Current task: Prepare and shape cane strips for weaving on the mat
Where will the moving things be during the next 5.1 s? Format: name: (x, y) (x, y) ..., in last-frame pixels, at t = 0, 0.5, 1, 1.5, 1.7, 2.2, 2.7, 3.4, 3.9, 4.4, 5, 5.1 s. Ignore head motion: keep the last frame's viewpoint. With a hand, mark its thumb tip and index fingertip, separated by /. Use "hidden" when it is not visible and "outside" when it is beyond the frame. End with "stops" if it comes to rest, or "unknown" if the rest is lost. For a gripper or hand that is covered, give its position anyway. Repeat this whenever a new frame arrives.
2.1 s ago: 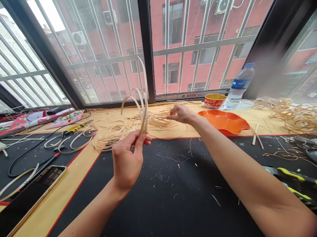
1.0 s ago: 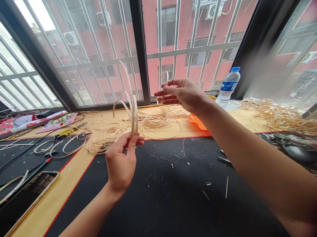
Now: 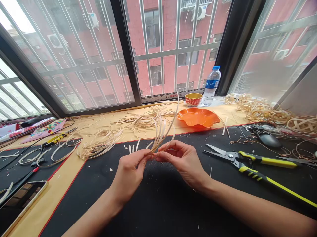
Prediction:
bundle of cane strips: (156, 145) (160, 147) (159, 146) (160, 147) (160, 148) (166, 147) (129, 129) (157, 149) (162, 153) (164, 169) stops
left hand: (149, 156)/(156, 154) (151, 157)/(158, 158) (154, 156)/(157, 166) (148, 156)/(154, 163) (151, 156)/(155, 164) (156, 161)/(161, 171) (130, 140)/(136, 145) (155, 159)/(156, 169) (159, 162)/(165, 171) (166, 175)/(174, 177) (170, 172)/(171, 178) (169, 170)/(170, 177)
right hand: (158, 154)/(162, 152) (162, 151)/(166, 149) (164, 148)/(165, 143) (166, 147)/(163, 141) (166, 146)/(166, 142) (166, 147)/(170, 139) (180, 129)/(176, 126) (160, 155)/(157, 149) (167, 145)/(165, 143) (168, 142)/(167, 141) (168, 139)/(168, 140) (168, 139)/(168, 141)

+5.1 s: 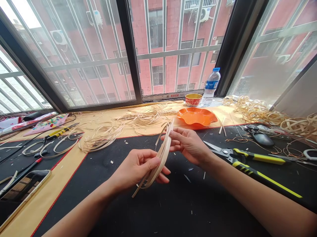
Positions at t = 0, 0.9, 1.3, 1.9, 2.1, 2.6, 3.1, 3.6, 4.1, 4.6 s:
bundle of cane strips: (162, 156) (159, 153) (158, 153) (159, 153) (160, 152) (157, 154) (156, 153) (156, 154) (156, 154) (159, 155)
left hand: (166, 157)/(167, 165) (167, 160)/(164, 163) (164, 156)/(162, 160) (165, 153)/(162, 159) (165, 157)/(162, 161) (164, 155)/(157, 160) (163, 156)/(157, 159) (163, 154)/(157, 159) stops
right hand: (166, 131)/(166, 134) (167, 126)/(167, 135) (160, 143)/(159, 142) (160, 145)/(158, 142) (162, 142)/(161, 141) (161, 141)/(161, 140) (159, 143)/(158, 146) (159, 144)/(159, 146) (157, 149)/(157, 149) (158, 156)/(157, 153)

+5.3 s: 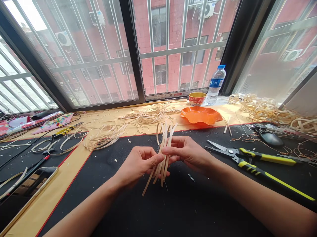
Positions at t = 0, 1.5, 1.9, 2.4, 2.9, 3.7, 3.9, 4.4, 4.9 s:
bundle of cane strips: (164, 152) (166, 146) (171, 137) (173, 135) (175, 132) (169, 136) (152, 128) (140, 120) (139, 120)
long, straighter cane strip: hidden hidden (154, 136) (159, 121) (114, 122) (104, 146) stops
left hand: (169, 155)/(160, 164) (166, 156)/(170, 157) (159, 151)/(163, 144) (154, 144)/(158, 141) (115, 134)/(113, 131) (158, 156)/(165, 166) (146, 143)/(151, 150) (135, 136)/(141, 139) (136, 136)/(141, 140)
right hand: (161, 151)/(161, 151) (162, 147)/(161, 147) (170, 133)/(169, 132) (171, 130)/(171, 129) (167, 136)/(169, 136) (157, 153)/(158, 151) (157, 135)/(154, 130) (150, 121)/(150, 120) (155, 115)/(154, 116)

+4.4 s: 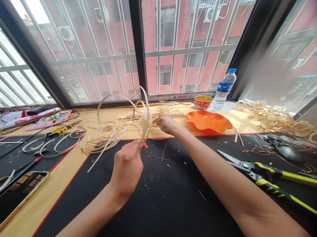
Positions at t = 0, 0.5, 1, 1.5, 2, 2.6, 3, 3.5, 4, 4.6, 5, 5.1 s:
bundle of cane strips: (146, 125) (145, 125) (144, 125) (143, 124) (143, 123) (142, 124) (128, 122) (143, 126) (163, 140) (165, 145) (172, 148) (173, 148)
curved cane strip: hidden hidden hidden hidden hidden (163, 109) (184, 101) (176, 141) (176, 152) (182, 149) hidden hidden
left hand: (141, 144)/(147, 148) (142, 144)/(147, 148) (141, 144)/(147, 147) (141, 143)/(147, 148) (141, 144)/(147, 148) (139, 144)/(147, 148) (132, 139)/(140, 144) (146, 147)/(152, 149) (161, 157)/(167, 165) (171, 162)/(173, 179) (172, 166)/(174, 177) (172, 165)/(173, 178)
right hand: (154, 124)/(154, 123) (161, 118)/(159, 119) (162, 119)/(162, 116) (163, 118)/(162, 117) (160, 122)/(158, 121) (166, 107)/(160, 110) (180, 97)/(178, 96) (180, 138)/(180, 133) (182, 144)/(184, 142) (187, 137)/(189, 139) (189, 135)/(189, 135) (187, 139)/(186, 137)

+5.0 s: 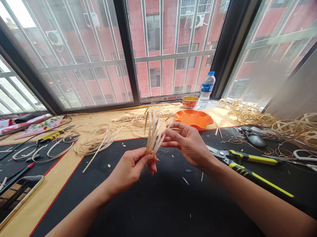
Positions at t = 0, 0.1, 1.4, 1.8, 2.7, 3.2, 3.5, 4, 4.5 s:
bundle of cane strips: (154, 141) (154, 141) (163, 138) (164, 140) (162, 142) (161, 144) (160, 144) stops
left hand: (154, 155)/(156, 164) (154, 155)/(156, 165) (152, 156)/(154, 166) (162, 163)/(164, 173) (162, 160)/(163, 165) (161, 163)/(164, 164) (160, 169)/(163, 166) (161, 168)/(165, 166) (161, 168)/(165, 171)
right hand: (164, 129)/(168, 130) (163, 132)/(165, 132) (159, 156)/(155, 147) (158, 144)/(156, 142) (155, 148)/(157, 146) (153, 152)/(155, 149) (154, 157)/(155, 153) (155, 161)/(156, 155) (158, 160)/(157, 157)

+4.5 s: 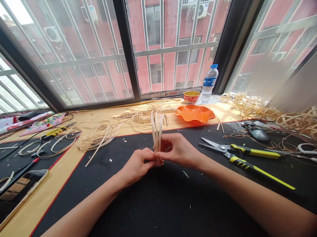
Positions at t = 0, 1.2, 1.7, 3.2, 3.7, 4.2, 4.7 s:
bundle of cane strips: (158, 138) (160, 137) (161, 133) (167, 125) (168, 129) (168, 126) (166, 131)
left hand: (161, 162)/(164, 165) (163, 163)/(164, 157) (156, 155)/(161, 157) (127, 139)/(134, 145) (128, 141)/(135, 145) (130, 140)/(136, 145) (139, 150)/(149, 151)
right hand: (157, 154)/(157, 151) (157, 154)/(157, 150) (154, 146)/(155, 139) (167, 128)/(168, 116) (167, 126)/(178, 124) (173, 118)/(171, 110) (162, 130)/(164, 130)

